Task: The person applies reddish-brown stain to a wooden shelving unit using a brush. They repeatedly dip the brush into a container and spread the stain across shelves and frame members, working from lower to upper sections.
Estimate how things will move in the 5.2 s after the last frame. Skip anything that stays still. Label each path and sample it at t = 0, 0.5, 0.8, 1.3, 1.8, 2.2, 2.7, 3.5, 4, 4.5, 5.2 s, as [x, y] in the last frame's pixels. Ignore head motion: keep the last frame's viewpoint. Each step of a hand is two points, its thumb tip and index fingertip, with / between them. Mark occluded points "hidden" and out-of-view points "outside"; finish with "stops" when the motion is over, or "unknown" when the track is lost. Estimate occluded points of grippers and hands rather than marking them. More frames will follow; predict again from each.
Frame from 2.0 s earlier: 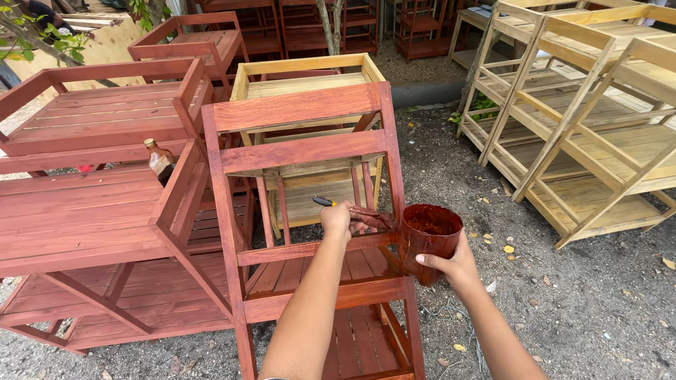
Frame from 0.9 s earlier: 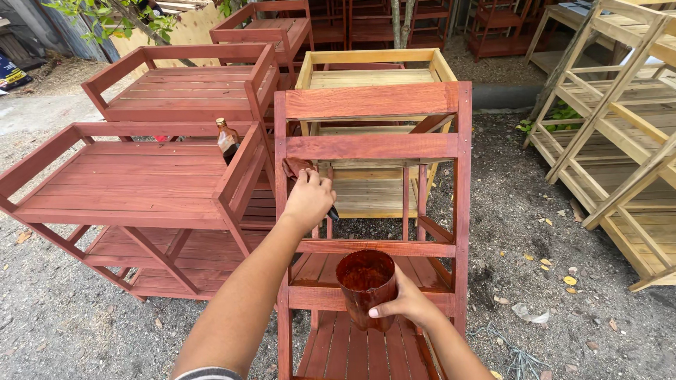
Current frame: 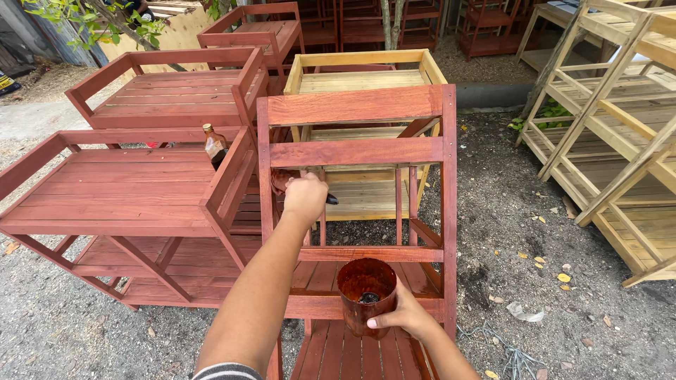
black and yellow brush wrapped in a stained rag: [298, 187] [294, 189] [293, 225] [295, 218] [298, 197] [284, 220] [381, 218] [380, 220] [403, 224] [376, 219] [379, 220]
cut plastic bottle stain container: [368, 297] [372, 285] [375, 280] [370, 282] [374, 283] [376, 295] [403, 304] stops
left hand: [315, 195]/[315, 194] [306, 195]/[310, 190] [303, 223]/[309, 219] [301, 218]/[306, 218] [303, 198]/[306, 195] [294, 215]/[282, 212] [385, 210]/[379, 215] [379, 208]/[378, 213] [408, 216]/[401, 217] [377, 217]/[374, 210] [387, 219]/[385, 213]
right hand: [372, 323]/[373, 269] [373, 314]/[375, 268] [374, 308]/[378, 263] [369, 312]/[374, 264] [372, 313]/[379, 266] [374, 327]/[378, 277] [400, 335]/[404, 290] [395, 333]/[405, 274] [398, 333]/[403, 281] [399, 336]/[407, 272] [399, 332]/[406, 282]

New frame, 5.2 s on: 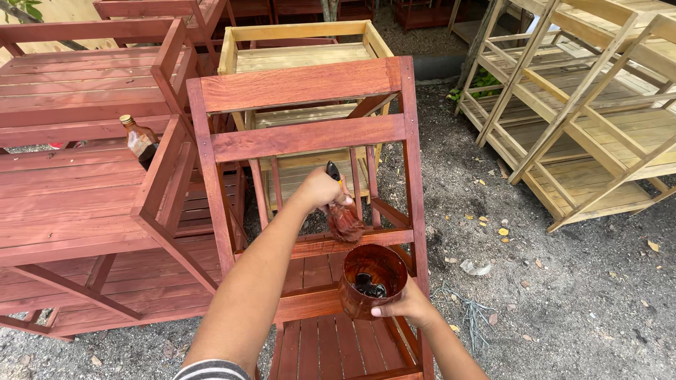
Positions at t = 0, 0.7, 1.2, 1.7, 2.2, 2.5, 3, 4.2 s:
black and yellow brush wrapped in a stained rag: [341, 204] [325, 198] [414, 189] [415, 62] [418, 212] [427, 318] [429, 273] outside
cut plastic bottle stain container: [373, 281] [394, 289] [477, 287] [495, 268] [502, 275] [500, 296] [534, 371] outside
left hand: [350, 202]/[346, 196] [331, 199]/[323, 191] [425, 187]/[415, 182] [421, 71]/[421, 59] [423, 237]/[434, 230] [432, 347]/[441, 341] [433, 289]/[442, 280] outside
right hand: [375, 314]/[375, 263] [406, 317]/[397, 267] [489, 315]/[481, 271] [502, 296]/[500, 249] [510, 303]/[502, 256] [510, 325]/[500, 276] outside/[537, 346] outside

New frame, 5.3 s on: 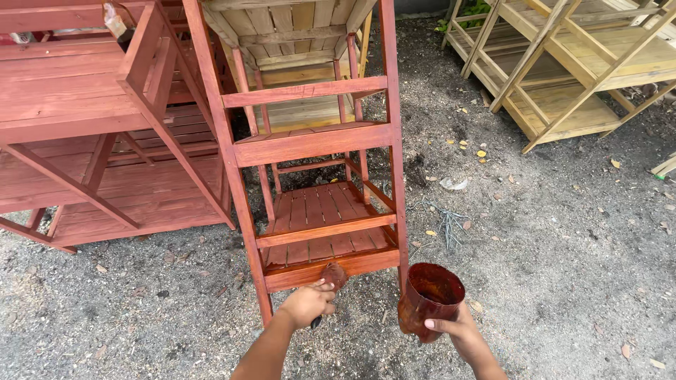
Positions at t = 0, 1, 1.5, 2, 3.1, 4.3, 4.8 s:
black and yellow brush wrapped in a stained rag: [327, 287] [247, 278] [266, 353] [345, 266] [252, 259] [298, 227] [263, 157]
cut plastic bottle stain container: [430, 301] [336, 306] [340, 303] [401, 278] [385, 274] [408, 228] [421, 214]
left hand: [321, 309]/[327, 312] [249, 296]/[256, 289] [266, 361]/[274, 358] [352, 276]/[350, 271] [262, 265]/[260, 263] [302, 224]/[298, 226] [281, 165]/[279, 156]
right hand: [429, 322]/[434, 285] [332, 331]/[347, 287] [335, 329]/[351, 283] [395, 298]/[408, 264] [384, 295]/[393, 255] [411, 247]/[409, 212] [420, 231]/[427, 199]

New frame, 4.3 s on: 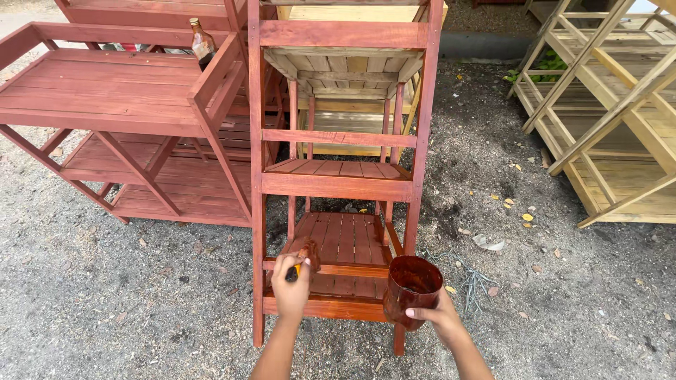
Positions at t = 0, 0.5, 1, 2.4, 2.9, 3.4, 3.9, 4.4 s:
black and yellow brush wrapped in a stained rag: [302, 263] [285, 191] [356, 180] [313, 195] [363, 201] [383, 225] [396, 289] [380, 356]
cut plastic bottle stain container: [412, 290] [429, 279] [415, 254] [325, 200] [369, 212] [392, 234] [407, 298] [395, 361]
red-stained wooden shelving unit: [338, 167] [338, 167] [338, 167] [338, 167] [338, 167] [336, 169] [332, 216] [328, 248]
left hand: [307, 261]/[302, 262] [300, 201]/[300, 193] [360, 177]/[352, 177] [286, 189]/[286, 154] [302, 145]/[315, 148] [285, 153]/[312, 160] [286, 221]/[317, 221] [271, 295]/[311, 280]
right hand: [409, 312]/[418, 273] [423, 297]/[441, 264] [407, 272]/[427, 239] [315, 222]/[338, 183] [354, 230]/[381, 199] [373, 255]/[406, 221] [394, 329]/[420, 281] outside/[406, 340]

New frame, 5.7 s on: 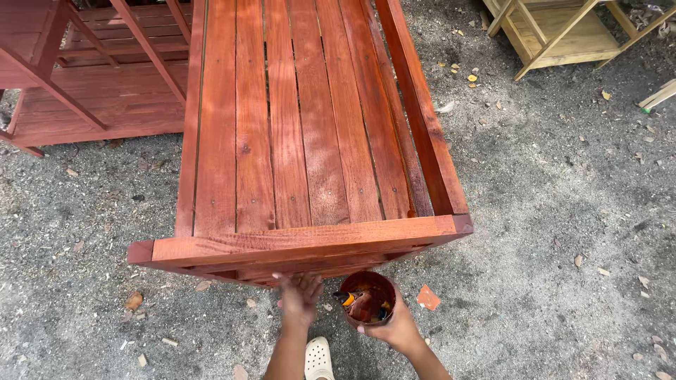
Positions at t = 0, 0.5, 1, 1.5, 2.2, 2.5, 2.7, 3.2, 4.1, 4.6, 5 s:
black and yellow brush wrapped in a stained rag: [356, 303] [377, 339] [389, 379] outside outside outside outside [341, 289] [361, 261] [373, 259] [292, 273]
cut plastic bottle stain container: [367, 299] [376, 327] [388, 336] [377, 356] [375, 377] [375, 376] [380, 358] [426, 346] [436, 358] [427, 356] [416, 353]
left hand: [273, 269]/[303, 264] [383, 357]/[377, 338] outside outside outside/[333, 379] outside outside/[336, 379] [323, 295]/[325, 288] [361, 256]/[356, 256] [378, 260]/[374, 261] [293, 274]/[288, 274]
right hand: [360, 328]/[378, 279] [372, 363]/[385, 300] [391, 377]/[390, 310] outside/[376, 331] outside/[381, 343] outside/[385, 347] outside/[390, 338] [412, 378]/[426, 335] outside/[436, 343] outside/[428, 342] outside/[418, 343]

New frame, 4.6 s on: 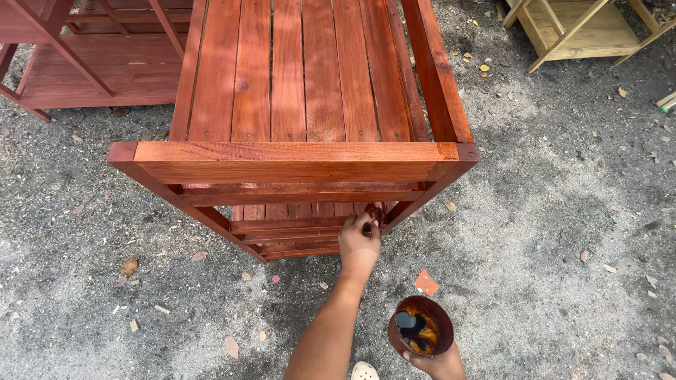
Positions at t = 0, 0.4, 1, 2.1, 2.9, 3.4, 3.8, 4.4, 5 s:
black and yellow brush wrapped in a stained rag: [370, 221] [285, 229] [288, 232] [256, 231] [237, 230] [326, 272] [376, 251] [295, 255] [239, 264]
cut plastic bottle stain container: [420, 327] [409, 323] [396, 310] [385, 306] [374, 305] [407, 315] [421, 338] [383, 338] [366, 344]
left hand: [374, 222]/[370, 222] [285, 229]/[280, 229] [304, 243]/[303, 231] [275, 242]/[275, 230] [268, 243]/[264, 241] [325, 305]/[326, 297] [367, 286]/[371, 279] [290, 286]/[291, 282] [250, 289]/[250, 277]
right hand: [404, 352]/[422, 315] [395, 351]/[412, 314] [383, 340]/[396, 302] [372, 335]/[385, 301] [362, 337]/[375, 299] [391, 344]/[406, 310] [403, 367]/[421, 334] [363, 368]/[384, 333] [347, 376]/[365, 340]

